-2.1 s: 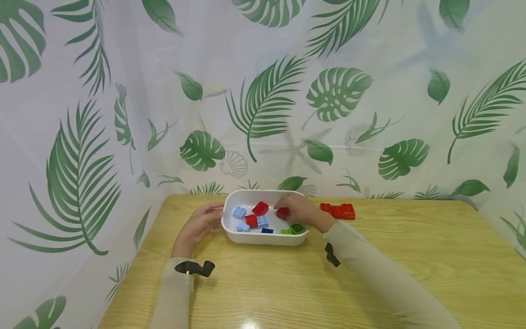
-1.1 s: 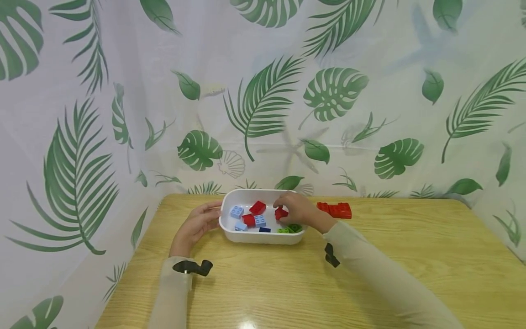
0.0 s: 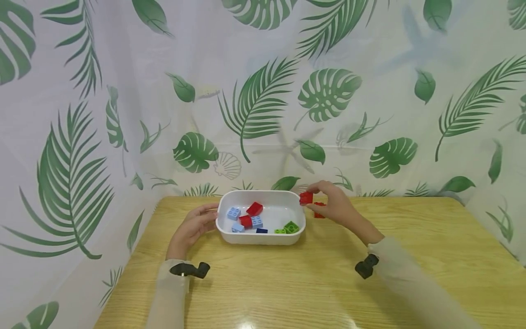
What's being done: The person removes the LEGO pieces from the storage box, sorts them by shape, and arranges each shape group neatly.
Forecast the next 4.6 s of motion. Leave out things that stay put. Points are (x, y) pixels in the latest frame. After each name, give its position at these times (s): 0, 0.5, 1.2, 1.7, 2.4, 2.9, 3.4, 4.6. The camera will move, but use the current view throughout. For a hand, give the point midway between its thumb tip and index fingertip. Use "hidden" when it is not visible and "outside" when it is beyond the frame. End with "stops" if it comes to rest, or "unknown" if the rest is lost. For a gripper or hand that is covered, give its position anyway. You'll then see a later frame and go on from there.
red LEGO brick: (306, 198) (349, 198) (360, 207) (359, 212) (357, 212) (356, 211) stops
right hand: (312, 196) (351, 195) (361, 204) (358, 208) (356, 209) (357, 209) (355, 208) (347, 198)

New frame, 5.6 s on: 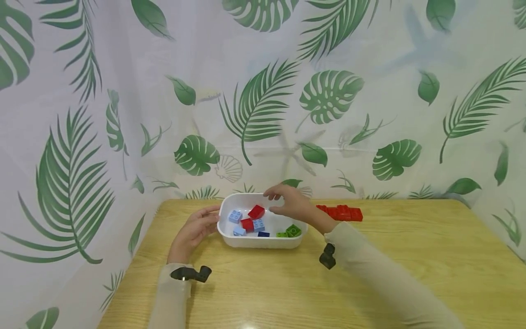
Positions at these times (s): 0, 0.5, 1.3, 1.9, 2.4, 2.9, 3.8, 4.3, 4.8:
red LEGO brick: (256, 212) (256, 212) (255, 212) (261, 212) (261, 212) (268, 211) (300, 205) (340, 200) (369, 207)
right hand: (274, 200) (263, 206) (262, 209) (269, 210) (272, 211) (275, 210) (306, 202) (341, 196) (367, 205)

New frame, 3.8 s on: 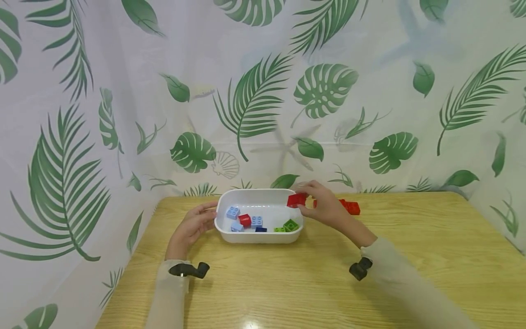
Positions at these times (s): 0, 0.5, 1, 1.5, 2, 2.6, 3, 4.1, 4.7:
red LEGO brick: (297, 200) (336, 194) (366, 202) (372, 207) (369, 209) (369, 208) (368, 204) stops
right hand: (302, 197) (338, 191) (364, 200) (368, 203) (364, 205) (365, 206) (364, 203) stops

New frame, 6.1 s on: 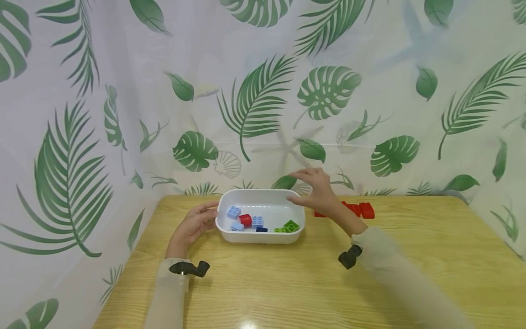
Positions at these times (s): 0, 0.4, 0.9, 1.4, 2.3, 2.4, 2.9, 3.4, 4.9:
red LEGO brick: (245, 220) (245, 220) (245, 220) (245, 220) (246, 218) (246, 219) (248, 213) (268, 206) (370, 206)
right hand: (294, 185) (264, 203) (253, 207) (251, 210) (253, 216) (253, 216) (254, 212) (274, 203) (367, 204)

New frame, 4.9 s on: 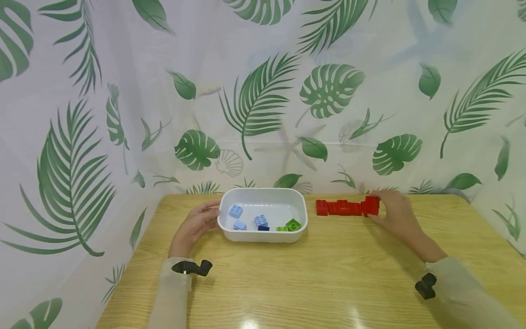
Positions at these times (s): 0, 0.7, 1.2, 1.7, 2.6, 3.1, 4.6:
red LEGO brick: (372, 205) (396, 213) (389, 210) (383, 209) (380, 211) (381, 210) hidden
right hand: (369, 202) (390, 207) (382, 204) (377, 203) (378, 207) (378, 208) (338, 193)

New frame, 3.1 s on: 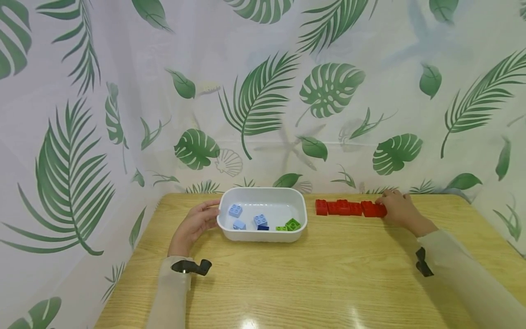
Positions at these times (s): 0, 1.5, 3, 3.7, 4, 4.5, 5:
right hand: (377, 208) (338, 192) (269, 212) stops

